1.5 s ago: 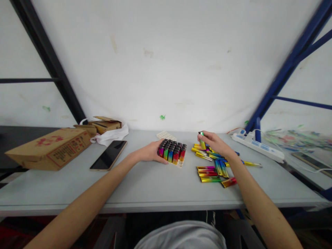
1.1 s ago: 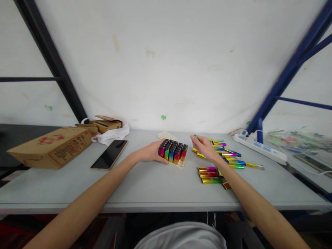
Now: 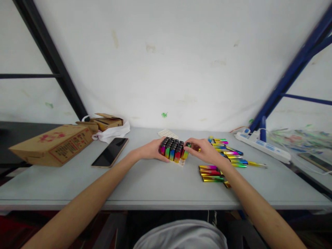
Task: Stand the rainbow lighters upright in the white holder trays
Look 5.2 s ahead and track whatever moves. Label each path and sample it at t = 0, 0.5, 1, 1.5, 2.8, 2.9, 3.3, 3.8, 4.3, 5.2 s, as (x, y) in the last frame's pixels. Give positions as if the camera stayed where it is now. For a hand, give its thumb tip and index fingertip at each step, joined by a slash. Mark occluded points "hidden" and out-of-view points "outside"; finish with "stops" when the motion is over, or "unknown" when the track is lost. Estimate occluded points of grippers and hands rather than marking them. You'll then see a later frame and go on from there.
rainbow lighter: hidden hidden hidden (207, 147) (198, 138) (198, 139) (199, 138) (199, 138) (188, 148) (186, 147)
right hand: (185, 149)/(185, 148) (185, 155)/(185, 149) (193, 140)/(192, 137) (205, 151)/(204, 151) (190, 136)/(197, 145) (190, 137)/(198, 146) (192, 137)/(198, 145) (192, 136)/(198, 145) (186, 143)/(185, 146) (183, 155)/(180, 145)

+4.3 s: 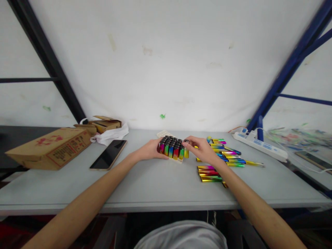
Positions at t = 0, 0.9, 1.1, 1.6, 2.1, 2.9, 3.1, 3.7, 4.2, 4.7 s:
white holder tray packed with lighters: (172, 149) (171, 150) (171, 149) (173, 150) (181, 140) stops
white holder tray: (165, 133) (165, 133) (165, 133) (165, 133) (165, 133) (162, 143) (163, 148) (185, 157) (183, 154) (182, 152)
green and gold rainbow lighter: (182, 152) (180, 154) (180, 153) (181, 154) (188, 142) (188, 140) (188, 140) (188, 140) (188, 140) hidden
blue and gold rainbow lighter: hidden hidden hidden hidden (207, 141) (209, 142) (207, 140) (206, 133) (199, 136) (192, 136)
left hand: (169, 159)/(170, 141) (169, 159)/(170, 141) (169, 159)/(170, 141) (170, 158)/(170, 134) (178, 148)/(175, 127) (155, 152)/(152, 148) (155, 160)/(154, 156) (174, 167)/(176, 150) (173, 163)/(171, 151) (175, 161)/(174, 147)
right hand: (184, 144)/(184, 147) (182, 156)/(179, 146) (183, 157)/(178, 145) (194, 136)/(192, 133) (204, 142)/(204, 138) (205, 143)/(205, 141) (204, 144)/(202, 138) (203, 135)/(202, 133) (195, 135)/(194, 133) (189, 136)/(189, 142)

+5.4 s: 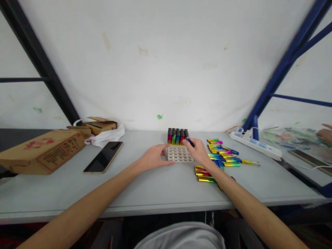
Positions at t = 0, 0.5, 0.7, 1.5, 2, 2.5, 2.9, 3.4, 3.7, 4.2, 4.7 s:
blue and gold rainbow lighter: (190, 142) (181, 144) (177, 144) (172, 142) (170, 143) (170, 145) (170, 146) stops
green and gold rainbow lighter: hidden hidden hidden (213, 140) (213, 140) (211, 140) (205, 130) (195, 140) (193, 137) (190, 145) (180, 151)
left hand: (173, 162)/(172, 149) (174, 163)/(172, 147) (175, 163)/(174, 147) (173, 162)/(170, 148) (173, 162)/(169, 151) (173, 165)/(167, 157) stops
right hand: (183, 140)/(188, 147) (180, 142)/(183, 146) (178, 145)/(177, 144) (186, 142)/(185, 140) (218, 140)/(214, 136) (213, 140)/(213, 142) (207, 129)/(206, 131) (195, 132)/(194, 138) (189, 135)/(192, 142) (185, 144)/(189, 150) (178, 146)/(183, 152)

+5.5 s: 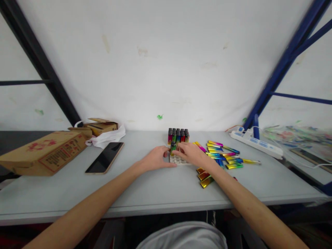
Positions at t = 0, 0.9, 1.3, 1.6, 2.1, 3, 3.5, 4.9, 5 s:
white holder tray: (181, 159) (177, 154) (177, 154) (177, 154) (177, 153) (178, 155) (177, 157) (181, 155) (181, 155)
green and gold rainbow lighter: (173, 148) (167, 147) (166, 147) (167, 147) (166, 147) (169, 147) hidden hidden hidden
pink and gold rainbow lighter: (200, 170) (201, 165) (195, 146) (189, 132) (188, 141) (177, 142) (171, 150) stops
pink and gold rainbow lighter: (197, 148) (197, 148) (197, 148) (197, 148) (197, 148) (197, 148) (197, 148) (194, 135) (195, 134)
left hand: (176, 166)/(167, 158) (171, 162)/(161, 156) (172, 162)/(162, 156) (172, 162)/(162, 156) (172, 162)/(163, 156) (174, 163)/(165, 157) stops
right hand: (174, 151)/(179, 153) (206, 165)/(203, 165) (196, 147)/(195, 144) (192, 126)/(189, 128) (187, 130)/(191, 144) (176, 140)/(176, 143) (171, 149)/(174, 151) (191, 135)/(192, 134) (192, 133)/(194, 133)

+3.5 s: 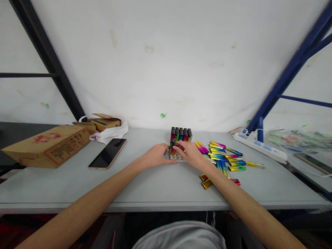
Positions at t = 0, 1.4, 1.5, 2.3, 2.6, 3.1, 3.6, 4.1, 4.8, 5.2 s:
pink and gold rainbow lighter: (200, 148) (197, 135) (198, 133) (191, 141) (189, 145) (184, 148) (176, 151) (174, 151) stops
blue and gold rainbow lighter: hidden hidden hidden hidden hidden hidden hidden hidden (216, 155) (208, 138)
right hand: (174, 147)/(176, 150) (194, 135)/(195, 133) (195, 132)/(196, 133) (184, 138)/(190, 148) (183, 144)/(189, 152) (180, 143)/(182, 150) (175, 150)/(177, 153) (180, 149)/(183, 153) (217, 157)/(216, 158) (209, 140)/(210, 138)

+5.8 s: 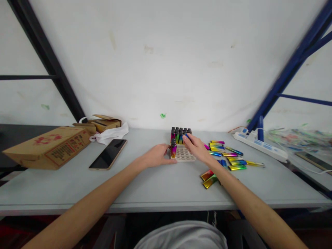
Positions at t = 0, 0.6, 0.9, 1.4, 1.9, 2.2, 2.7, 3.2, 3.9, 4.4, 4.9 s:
blue and gold rainbow lighter: (186, 138) (190, 142) (184, 145) (177, 153) (175, 154) (174, 155) (172, 155) stops
pink and gold rainbow lighter: (206, 147) (206, 147) (206, 147) (206, 147) (204, 144) (203, 143) (202, 135) (191, 136) (189, 138) (181, 146) (178, 146)
right hand: (182, 137)/(186, 145) (183, 140)/(189, 148) (181, 144)/(184, 150) (175, 153)/(178, 155) (188, 141)/(192, 147) (203, 144)/(206, 144) (200, 133)/(201, 135) (186, 133)/(189, 141) (185, 138)/(188, 145) (180, 144)/(184, 150) (187, 142)/(187, 143)

